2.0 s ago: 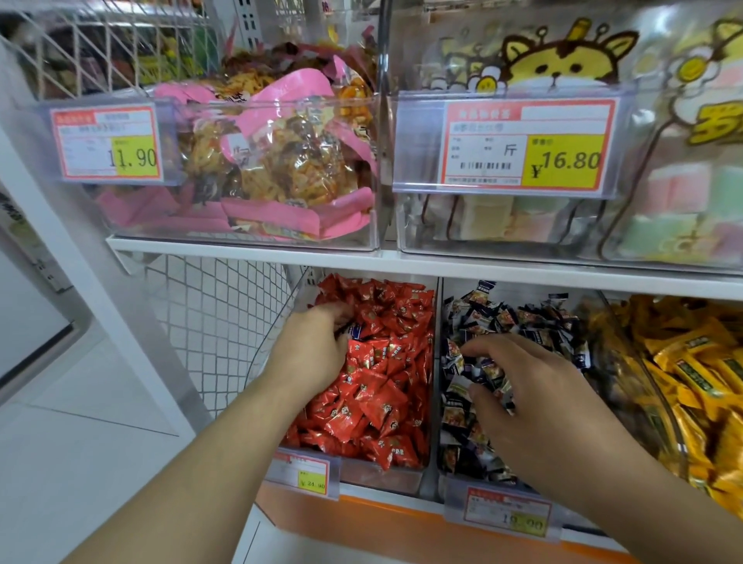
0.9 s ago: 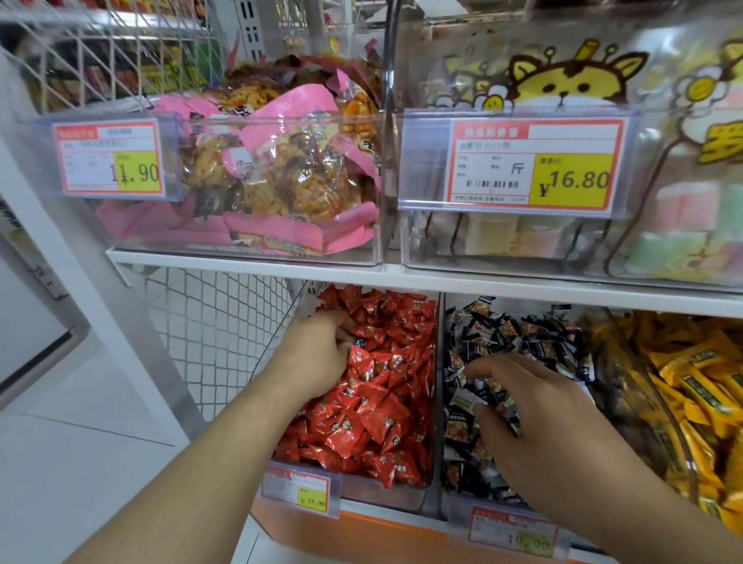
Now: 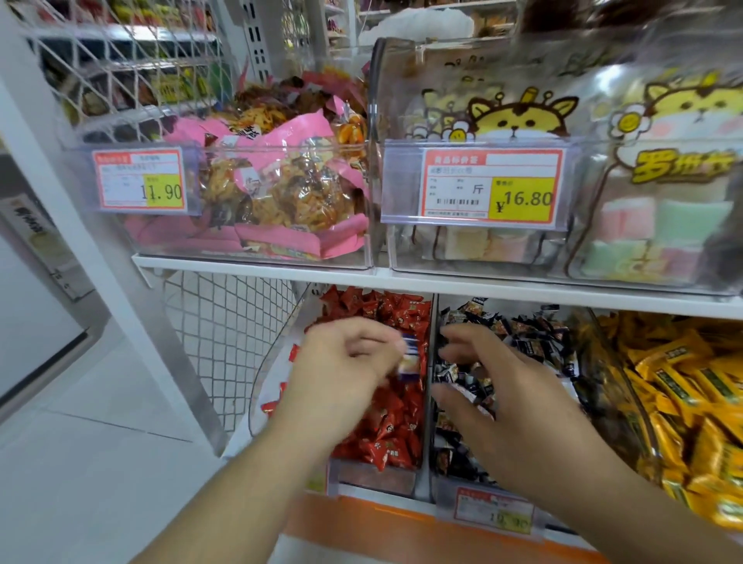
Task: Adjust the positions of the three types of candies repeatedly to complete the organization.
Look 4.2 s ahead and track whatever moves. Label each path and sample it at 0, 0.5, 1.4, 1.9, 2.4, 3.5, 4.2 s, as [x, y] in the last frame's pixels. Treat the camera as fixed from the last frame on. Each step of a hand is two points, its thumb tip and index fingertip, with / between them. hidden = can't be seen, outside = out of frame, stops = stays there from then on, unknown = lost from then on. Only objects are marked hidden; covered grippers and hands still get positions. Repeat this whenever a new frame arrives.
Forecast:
dark blue and white wrapped candy: hidden hidden hidden [331, 344] [345, 330] hidden hidden
left hand: [404, 347]/[407, 343] [304, 347]/[307, 307] [304, 351]/[296, 312] [296, 349]/[299, 313] [289, 357]/[301, 315] [294, 343]/[286, 301] [290, 341]/[288, 303]
right hand: [432, 387]/[434, 330] [466, 380]/[451, 340] [345, 326]/[340, 326] [331, 343]/[330, 342] [343, 318]/[348, 320] [331, 365]/[328, 367] [326, 325]/[311, 318]

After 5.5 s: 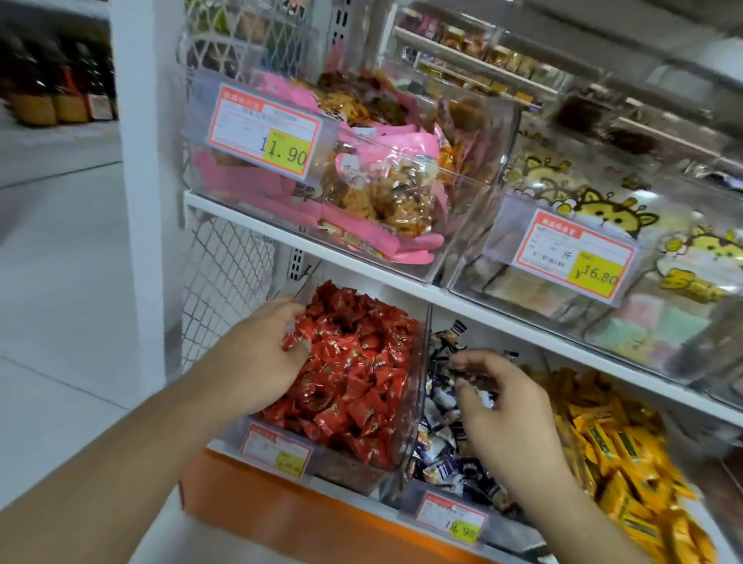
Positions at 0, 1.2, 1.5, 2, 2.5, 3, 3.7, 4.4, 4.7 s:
dark blue and white wrapped candy: hidden hidden [337, 319] [332, 330] [458, 376] hidden hidden hidden hidden
left hand: [309, 338]/[308, 298] [308, 328]/[308, 288] [306, 330]/[306, 291] [307, 331]/[306, 292] [307, 334]/[305, 293] [284, 327]/[305, 291] [301, 329]/[306, 295] stops
right hand: [460, 380]/[450, 358] [325, 322]/[319, 317] [330, 327]/[326, 315] [335, 336]/[332, 321] [452, 383]/[455, 363] [305, 382]/[299, 332] [351, 321]/[344, 297] [346, 358]/[335, 338] [334, 344]/[319, 349]

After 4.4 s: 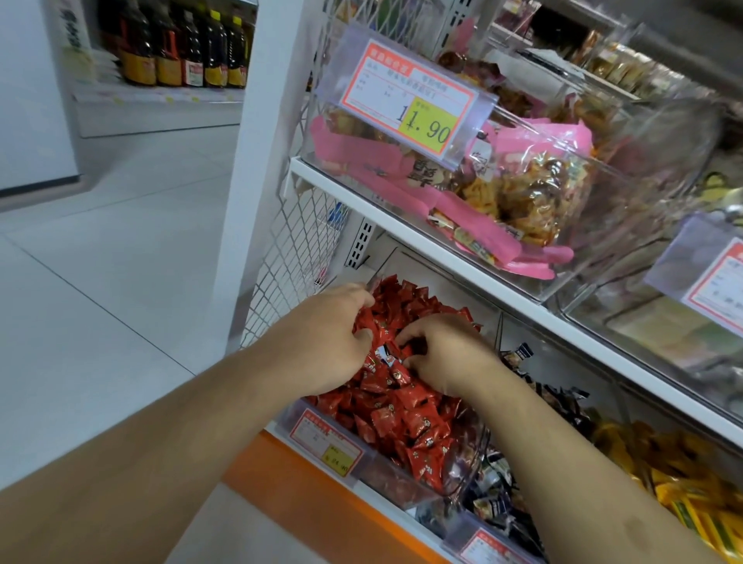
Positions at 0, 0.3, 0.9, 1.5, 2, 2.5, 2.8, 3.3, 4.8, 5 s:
left hand: [372, 326]/[378, 289] [371, 325]/[378, 288] [370, 328]/[377, 291] [374, 329]/[379, 292] [376, 332]/[381, 298] [373, 306]/[381, 293] [375, 307]/[380, 294] [376, 308]/[379, 293] [386, 329]/[386, 285] [384, 327]/[384, 281]
right hand: [404, 359]/[395, 336] [397, 343]/[381, 346] [396, 368]/[383, 354] [389, 348]/[402, 344] [530, 421]/[527, 397] [364, 363]/[352, 321] [400, 329]/[397, 318] [387, 346]/[372, 350] [483, 377]/[481, 342] [414, 330]/[402, 311]

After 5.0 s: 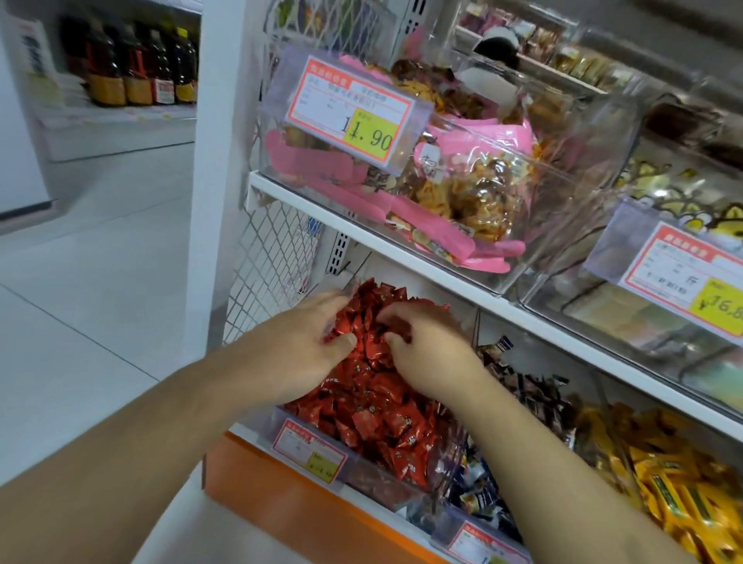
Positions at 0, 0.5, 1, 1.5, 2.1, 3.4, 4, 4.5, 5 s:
dark blue and white wrapped candy: hidden hidden hidden hidden hidden [350, 356] [374, 325] hidden hidden
left hand: [359, 331]/[357, 286] [357, 333]/[355, 287] [359, 332]/[355, 287] [358, 345]/[355, 288] [355, 382]/[344, 280] [352, 381]/[342, 287] [353, 380]/[342, 285] [356, 388]/[344, 288] [352, 382]/[348, 287]
right hand: [391, 331]/[379, 314] [391, 334]/[381, 317] [394, 337]/[377, 327] [466, 379]/[463, 370] [341, 363]/[334, 314] [362, 349]/[348, 342] [371, 327]/[377, 317] [499, 388]/[501, 358] [377, 375]/[372, 360]

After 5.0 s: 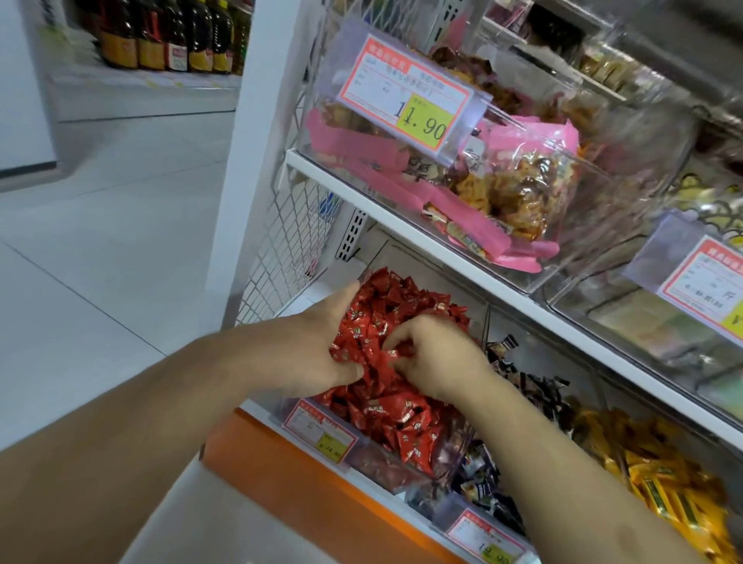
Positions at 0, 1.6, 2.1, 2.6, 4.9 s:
dark blue and white wrapped candy: hidden hidden [405, 382] [408, 371] [518, 395]
right hand: [387, 363]/[382, 348] [397, 379]/[387, 378] [412, 376]/[400, 366] [419, 373]/[416, 368] [524, 406]/[534, 405]

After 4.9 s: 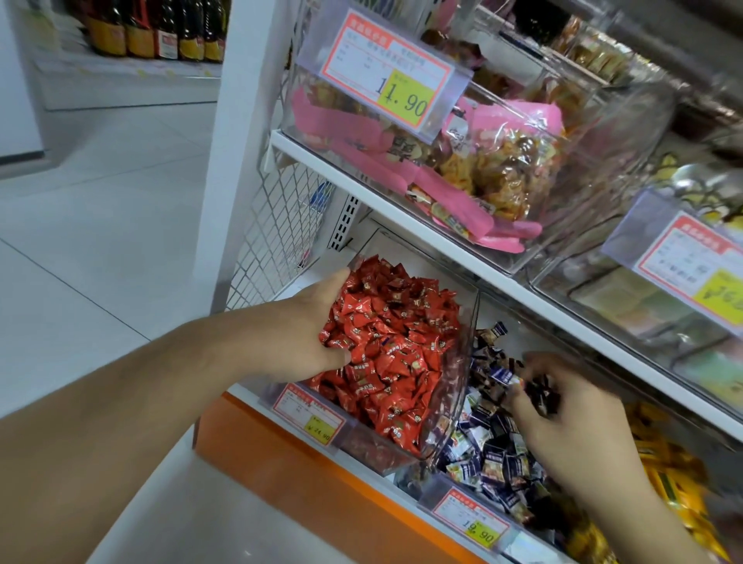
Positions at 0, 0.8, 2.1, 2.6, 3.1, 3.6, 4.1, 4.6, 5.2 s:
dark blue and white wrapped candy: hidden [399, 351] [402, 350] [501, 380] hidden hidden hidden hidden hidden
left hand: [355, 354]/[353, 263] [401, 376]/[397, 361] [399, 347]/[403, 343] [479, 381]/[487, 357] [436, 413]/[455, 360] [420, 364]/[435, 354] [424, 377]/[432, 348] [411, 389]/[428, 370] [409, 354]/[431, 323]
right hand: [509, 387]/[519, 386] [457, 413]/[456, 363] [457, 411]/[455, 363] [491, 389]/[497, 353] [504, 404]/[503, 359] [474, 404]/[473, 357] [473, 405]/[474, 355] [468, 409]/[470, 361] [467, 407]/[471, 361]

